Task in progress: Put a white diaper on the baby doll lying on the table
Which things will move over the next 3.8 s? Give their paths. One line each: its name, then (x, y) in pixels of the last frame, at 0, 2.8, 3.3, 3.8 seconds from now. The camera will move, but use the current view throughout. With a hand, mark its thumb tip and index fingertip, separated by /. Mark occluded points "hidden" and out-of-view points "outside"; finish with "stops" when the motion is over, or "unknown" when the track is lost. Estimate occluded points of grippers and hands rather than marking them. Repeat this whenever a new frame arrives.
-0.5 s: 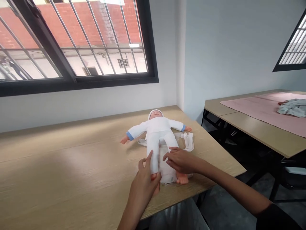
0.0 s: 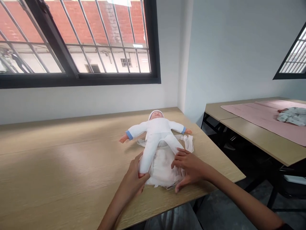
white diaper: (164, 163) (160, 138) (160, 139) (159, 136)
left hand: (148, 171)/(145, 151) (140, 135)/(139, 134) (138, 135)/(137, 134) (138, 135)/(137, 134)

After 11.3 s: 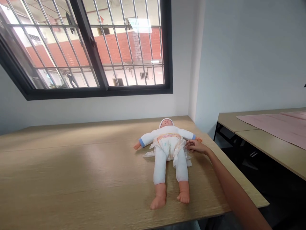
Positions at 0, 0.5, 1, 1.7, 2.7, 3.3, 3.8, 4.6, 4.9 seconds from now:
right hand: (185, 148)/(186, 146) (186, 149)/(186, 147) (187, 162)/(189, 159) (190, 145)/(192, 143) (191, 146)/(192, 141) (194, 144)/(196, 141) (194, 143)/(198, 140) (191, 136)/(194, 132) (187, 133)/(188, 128)

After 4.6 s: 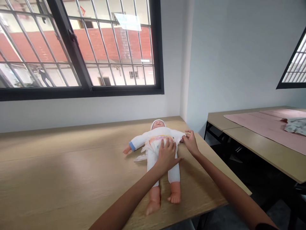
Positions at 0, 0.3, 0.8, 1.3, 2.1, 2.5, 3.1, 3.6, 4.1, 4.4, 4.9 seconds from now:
left hand: (183, 155)/(176, 142) (183, 155)/(176, 139) (185, 152)/(177, 140) (186, 155)/(178, 142) (184, 152)/(175, 141) (144, 149)/(145, 147) (141, 147)/(141, 146) (137, 145)/(138, 145) (144, 144)/(145, 139) (150, 140)/(151, 141) (153, 139)/(152, 141)
right hand: (183, 135)/(186, 131) (179, 133)/(180, 128) (178, 135)/(180, 129) (173, 137)/(172, 132) (180, 126)/(177, 130) (182, 127)/(179, 131) (144, 143)/(147, 142) (139, 152)/(139, 152) (148, 139)/(150, 141) (155, 135)/(155, 138) (157, 136)/(159, 139)

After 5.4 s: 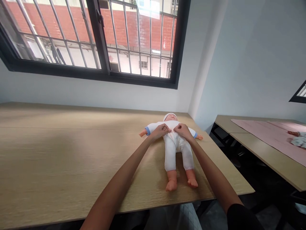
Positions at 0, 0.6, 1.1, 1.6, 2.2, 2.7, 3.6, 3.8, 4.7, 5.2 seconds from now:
left hand: (172, 131)/(169, 131) (173, 130)/(175, 131) (173, 128)/(172, 129) (173, 134)/(173, 131) (173, 134)/(172, 133) (173, 130)/(174, 128) (172, 131)/(168, 130) (172, 130)/(168, 131) (175, 132)/(174, 129) (175, 132)/(173, 131)
right hand: (175, 129)/(176, 130) (188, 127)/(188, 126) (186, 130)/(184, 130) (180, 134)/(177, 130) (179, 133)/(179, 134) (180, 131)/(175, 128) (183, 131)/(180, 130) (185, 132)/(182, 130) (182, 131)/(180, 127) (181, 133)/(180, 131)

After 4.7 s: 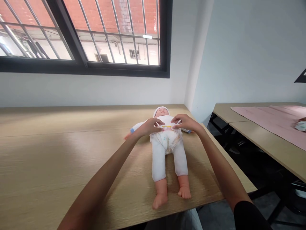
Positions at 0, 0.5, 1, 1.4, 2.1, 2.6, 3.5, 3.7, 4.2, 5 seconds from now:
left hand: (164, 130)/(164, 126) (164, 131)/(163, 129) (164, 130)/(162, 131) (164, 129)/(162, 128) (159, 129)/(159, 129) (155, 129)/(157, 129) (172, 129)/(171, 130) (172, 130)/(171, 131) (170, 131)/(169, 132) (170, 132)/(169, 131)
right hand: (173, 128)/(171, 124) (172, 131)/(171, 128) (171, 130)/(171, 132) (171, 129)/(170, 129) (174, 129)/(173, 128) (174, 129)/(174, 128) (175, 127)/(173, 126) (174, 131)/(173, 126) (174, 132)/(172, 127) (173, 132)/(172, 129)

